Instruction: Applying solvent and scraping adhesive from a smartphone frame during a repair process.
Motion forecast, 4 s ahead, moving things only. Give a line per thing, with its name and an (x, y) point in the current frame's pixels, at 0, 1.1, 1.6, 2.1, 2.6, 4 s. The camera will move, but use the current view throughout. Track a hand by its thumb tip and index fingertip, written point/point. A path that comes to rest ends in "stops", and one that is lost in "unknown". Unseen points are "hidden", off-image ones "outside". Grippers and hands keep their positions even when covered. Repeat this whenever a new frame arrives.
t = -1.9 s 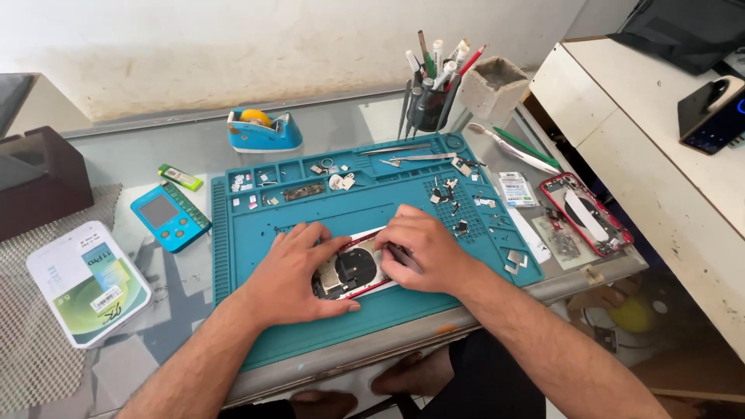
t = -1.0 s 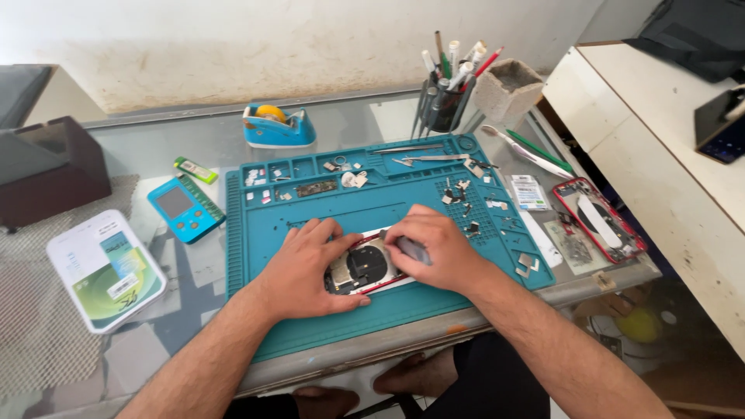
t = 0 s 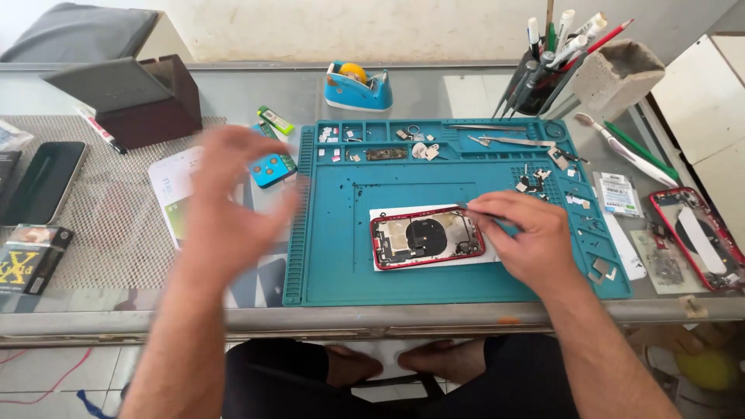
flat metal scraper tool: (495, 219) (470, 253) (471, 254) (470, 246) (475, 250) (477, 246)
left hand: (302, 181)/(291, 153) (425, 270)/(426, 213) (423, 271)/(426, 214) (420, 271)/(432, 224) stops
right hand: (471, 215)/(468, 209) (472, 243)/(452, 241) (469, 243)/(452, 243) (461, 241)/(452, 240) (473, 240)/(454, 238) (474, 233)/(454, 232)

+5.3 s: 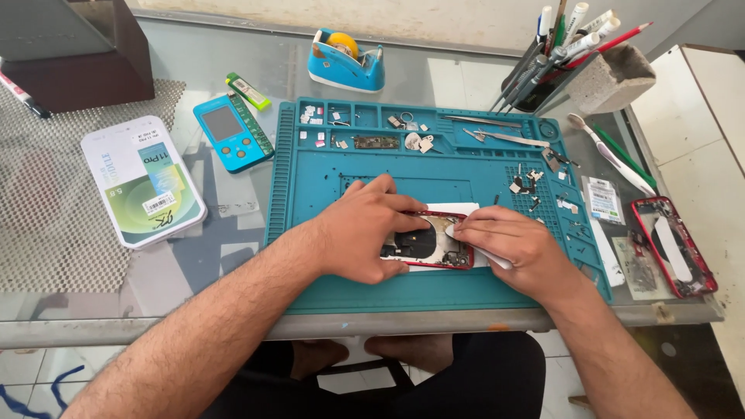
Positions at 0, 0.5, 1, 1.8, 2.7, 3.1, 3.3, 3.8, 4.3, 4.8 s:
flat metal scraper tool: (481, 248) (485, 250) (476, 252) (476, 258) (473, 262) (473, 259) (473, 260) (470, 258) (472, 256) (474, 262)

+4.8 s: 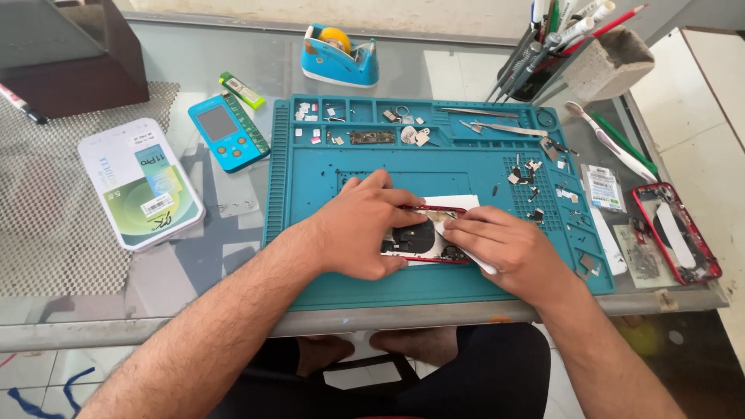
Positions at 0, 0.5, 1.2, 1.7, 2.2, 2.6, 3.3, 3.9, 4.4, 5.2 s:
flat metal scraper tool: (471, 253) (469, 253) (470, 250) (514, 259) (704, 56) (673, 60) (662, 53) (658, 59) (683, 54) (485, 226)
left hand: (402, 264)/(421, 220) (403, 264)/(422, 220) (404, 266)/(424, 215) (404, 267)/(425, 206) (404, 265)/(426, 204) (403, 265)/(426, 205) (401, 266)/(427, 205) (403, 269)/(419, 198) (409, 273)/(417, 199) (410, 268)/(414, 207)
right hand: (467, 237)/(447, 236) (464, 238)/(444, 236) (465, 234)/(443, 227) (499, 231)/(479, 227) (674, 47)/(677, 34) (660, 60)/(657, 60) (639, 51)/(638, 49) (635, 63)/(639, 59) (659, 50)/(656, 66) (469, 229)/(464, 218)

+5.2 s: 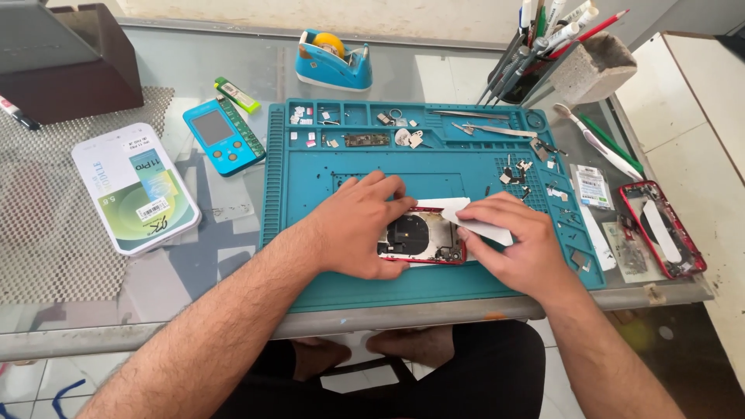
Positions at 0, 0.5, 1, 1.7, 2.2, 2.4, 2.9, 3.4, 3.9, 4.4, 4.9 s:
flat metal scraper tool: (478, 226) (455, 240) (448, 236) (471, 210) (437, 206) (439, 208) (445, 213) (443, 217) (448, 222) (460, 217) (460, 213)
right hand: (463, 229)/(457, 218) (447, 236)/(443, 227) (447, 234)/(439, 228) (476, 212)/(464, 200) (456, 204)/(445, 200) (457, 204)/(443, 204) (455, 208)/(441, 208) (459, 213)/(441, 218) (467, 216)/(446, 225) (470, 211)/(450, 217) (460, 218)/(455, 199)

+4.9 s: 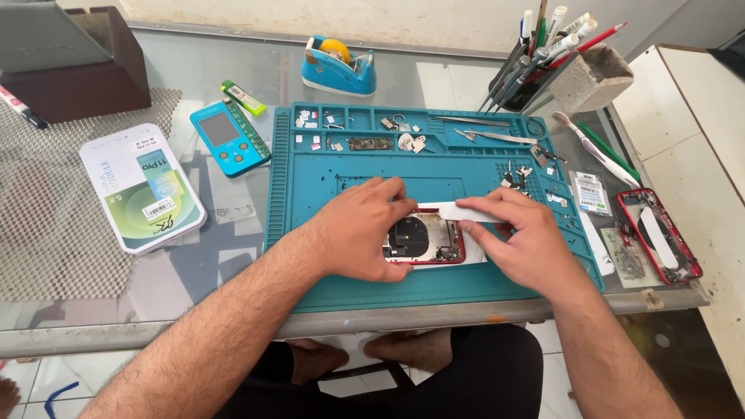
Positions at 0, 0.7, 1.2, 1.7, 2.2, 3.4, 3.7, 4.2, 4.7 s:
red smartphone frame with black charging coil: (409, 236) (412, 230) (412, 229) (412, 227) (411, 228) (417, 212) (437, 192) (506, 198) (690, 74)
flat metal scraper tool: (470, 213) (491, 221) (657, 115) (626, 85) (627, 81) (523, 252) stops
left hand: (407, 271)/(411, 210) (410, 266)/(411, 202) (410, 264)/(411, 201) (410, 262)/(414, 200) (410, 263)/(413, 200) (415, 248)/(410, 179) (442, 230)/(420, 163) (525, 242)/(483, 181) (448, 213)/(428, 184)
right hand: (463, 222)/(458, 203) (481, 228)/(476, 211) (647, 118)/(654, 95) (628, 91)/(617, 78) (633, 89)/(621, 79) (519, 221)/(536, 200) (476, 238)/(481, 196) (536, 204)/(494, 170) outside/(662, 44)

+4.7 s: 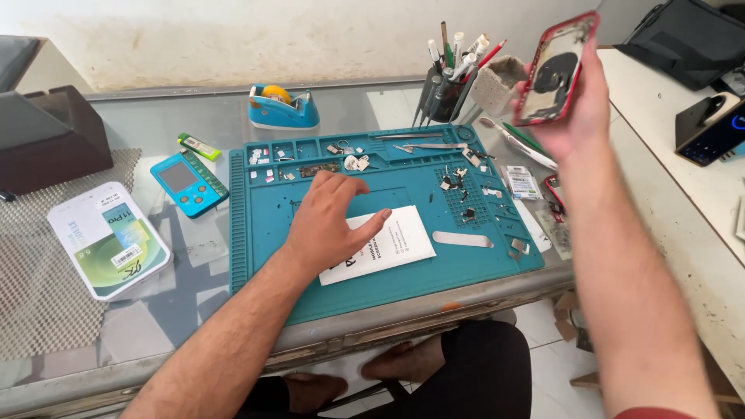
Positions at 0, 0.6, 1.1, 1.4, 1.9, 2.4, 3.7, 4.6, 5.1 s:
red smartphone frame with black charging coil: (555, 72) (543, 65) (542, 70) (543, 67) hidden hidden (373, 220) (380, 237) (380, 240)
flat metal scraper tool: (462, 239) (462, 239) (462, 239) (462, 239) (462, 239) (462, 239) (459, 237) (461, 242) (419, 203)
left hand: (387, 215)/(367, 193) (382, 220)/(370, 203) (379, 223)/(368, 210) (378, 221)/(367, 213) (372, 221)/(357, 215) (374, 202)/(380, 208) (364, 193)/(368, 216) (388, 270)/(380, 211) (393, 270)/(379, 214)
right hand: (592, 44)/(532, 52) (537, 36)/(528, 62) (527, 45)/(538, 62) (531, 41)/(540, 56) unknown

